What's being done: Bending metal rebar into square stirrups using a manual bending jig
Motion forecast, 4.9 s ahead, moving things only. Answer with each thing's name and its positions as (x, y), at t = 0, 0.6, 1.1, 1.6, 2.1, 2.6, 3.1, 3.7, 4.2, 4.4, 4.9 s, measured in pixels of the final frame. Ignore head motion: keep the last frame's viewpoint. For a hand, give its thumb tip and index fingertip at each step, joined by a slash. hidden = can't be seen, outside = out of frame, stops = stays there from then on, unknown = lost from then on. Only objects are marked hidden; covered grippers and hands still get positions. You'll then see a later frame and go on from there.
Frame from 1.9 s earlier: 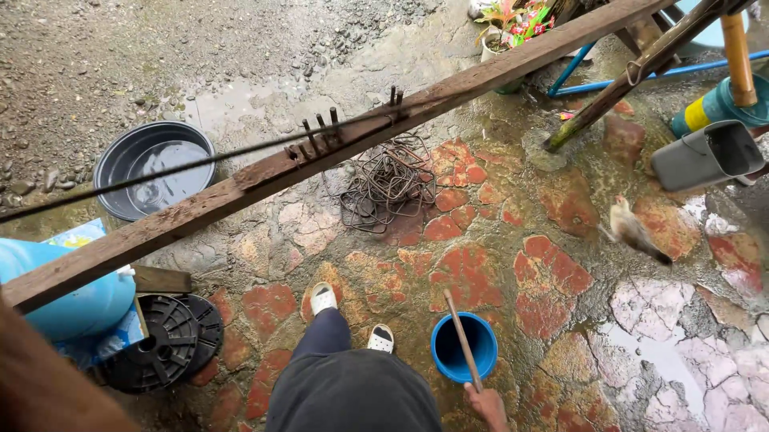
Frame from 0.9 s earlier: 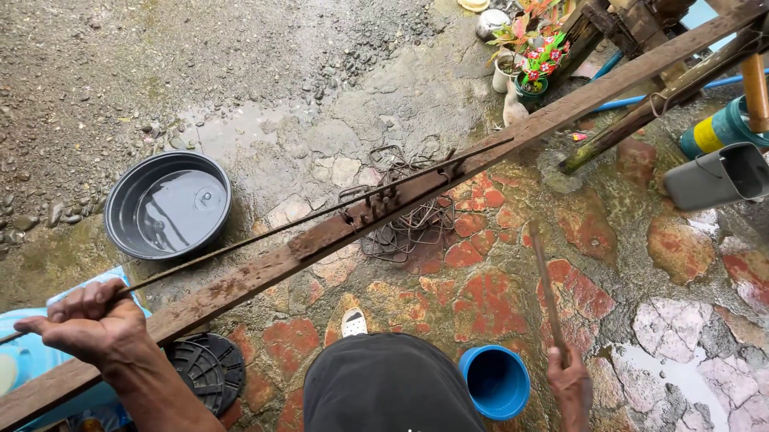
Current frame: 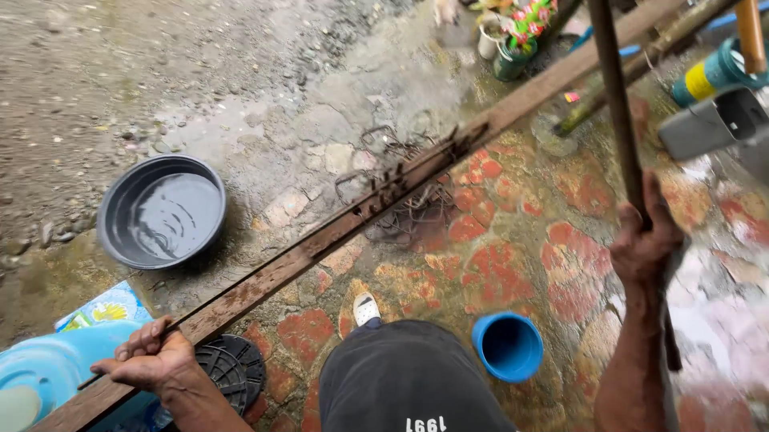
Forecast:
rusty metal bending pipe: (633, 186) (561, 219) (566, 230) (575, 212) (581, 177) (625, 100) (617, 82) (625, 60) (617, 56) (615, 53) (588, 57)
thin steel rebar rod: (300, 240) (293, 256) (289, 269) (330, 237) (350, 224) (372, 211) (375, 207) (359, 214) (364, 213) stops
left hand: (89, 372)/(129, 360) (115, 359)/(142, 351) (138, 351)/(170, 363) (434, 173)/(427, 165) (400, 188)/(400, 188) (425, 171)/(417, 176) (425, 174)/(422, 170) (413, 174)/(413, 169) (420, 170)/(422, 174) stops
right hand: (630, 202)/(653, 172) (545, 216)/(540, 181) (551, 230)/(549, 195) (559, 216)/(557, 185) (582, 186)/(571, 178) (625, 103)/(623, 102) (624, 88)/(616, 77) (627, 63)/(623, 50) (617, 60)/(613, 49) (616, 58)/(608, 48) (587, 63)/(595, 45)

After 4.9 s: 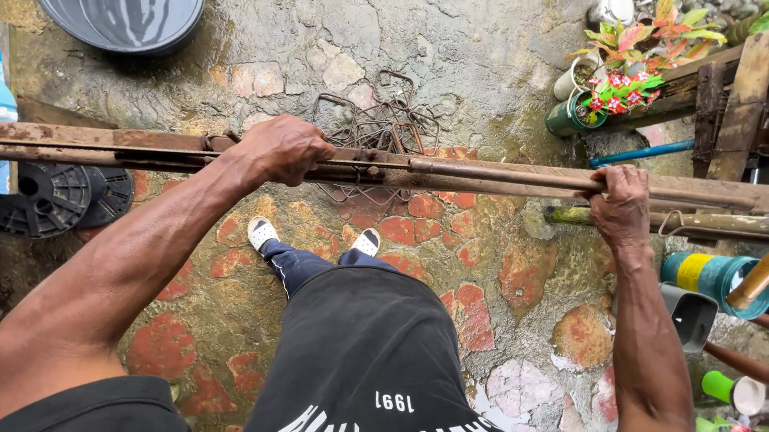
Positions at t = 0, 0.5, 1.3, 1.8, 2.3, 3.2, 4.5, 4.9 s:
rusty metal bending pipe: (582, 184) (552, 177) (705, 338) (626, 383) (567, 384) (587, 305) (574, 228) (577, 214)
thin steel rebar rod: (204, 154) (196, 152) (217, 142) (267, 141) (297, 141) (211, 150) (219, 154) (211, 153)
right hand: (575, 189)/(597, 179) (554, 195)/(571, 177) (712, 337)/(756, 351) (625, 386)/(616, 388) (556, 375)/(549, 379) (578, 297)/(592, 301) (545, 227)/(571, 229) (545, 216)/(576, 216)

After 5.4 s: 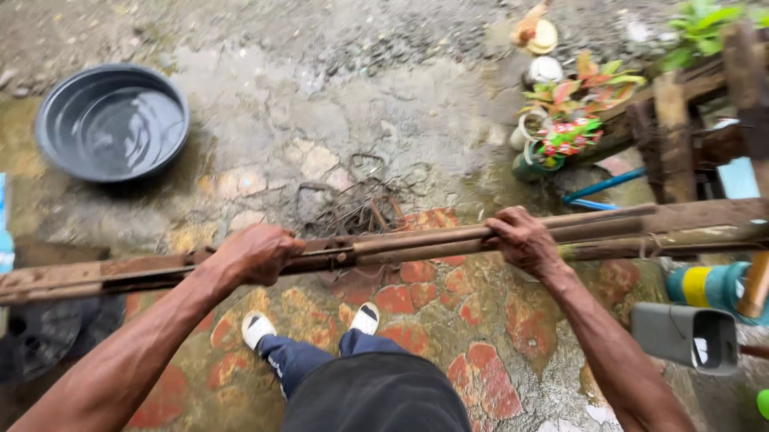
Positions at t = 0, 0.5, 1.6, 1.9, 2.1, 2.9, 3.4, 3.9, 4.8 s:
rusty metal bending pipe: (505, 229) (486, 230) (482, 229) (482, 231) (500, 233) (456, 278) (456, 278) (495, 250) (493, 265)
thin steel rebar rod: (186, 269) (192, 267) (192, 267) (194, 270) (186, 271) (149, 286) (162, 269) (161, 272) (167, 276)
left hand: (286, 262)/(286, 259) (284, 247)/(279, 257) (278, 254)/(279, 256) (277, 260)/(289, 260) (280, 261)/(285, 258) (274, 259)/(278, 264) (289, 253)/(299, 249) (275, 251)/(269, 257) (267, 254)/(270, 261)
right hand: (487, 237)/(487, 224) (477, 244)/(484, 222) (540, 231)/(540, 218) (545, 235)/(545, 224) (535, 241)/(539, 216) outside/(93, 57) (494, 207)/(511, 203) (536, 228)/(549, 214) (547, 240)/(561, 230)

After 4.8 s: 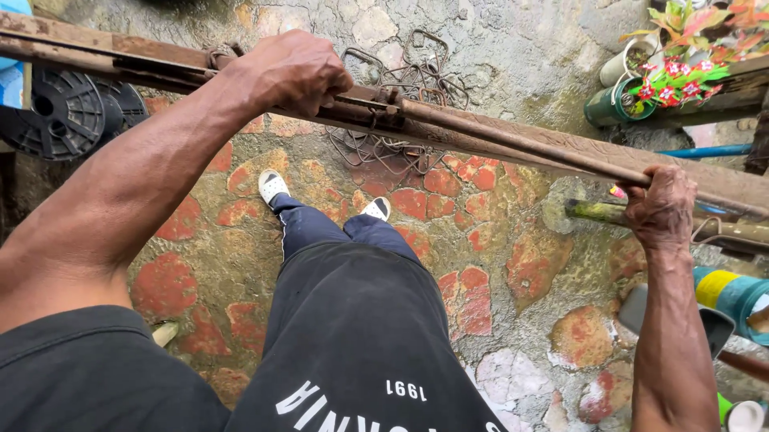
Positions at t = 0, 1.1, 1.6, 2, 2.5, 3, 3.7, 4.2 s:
rusty metal bending pipe: (595, 166) (588, 183) (591, 196) (531, 259) (346, 330) (331, 326) (350, 314) (342, 291)
thin steel rebar rod: (192, 70) (199, 69) (180, 63) (166, 60) (149, 55) (179, 65) hidden hidden
left hand: (310, 87)/(312, 95) (312, 82)/(321, 43) unknown
right hand: (624, 179)/(649, 173) (661, 224)/(664, 219) (658, 232)/(674, 226) (617, 301)/(618, 311) (398, 383)/(391, 400) (325, 365)/(326, 389) (325, 364)/(315, 379) (336, 352)/(330, 363)

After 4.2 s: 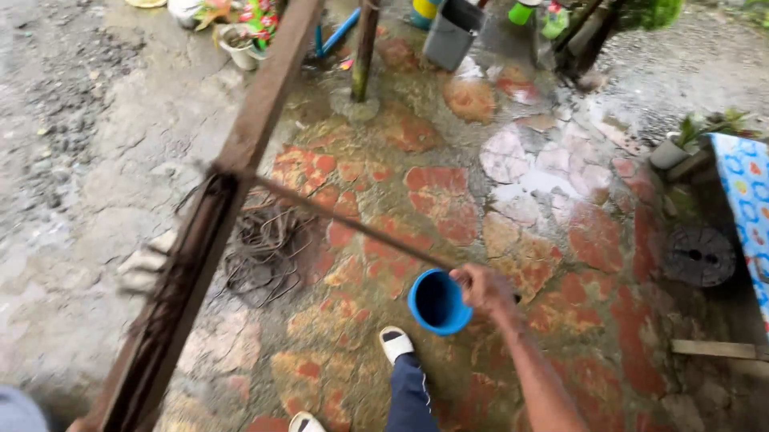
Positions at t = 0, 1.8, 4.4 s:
rusty metal bending pipe: (379, 236) (359, 315) (252, 346)
thin steel rebar rod: hidden (138, 333) (129, 393)
right hand: (452, 271)/(464, 280) (429, 416)/(404, 407) (248, 431)/outside

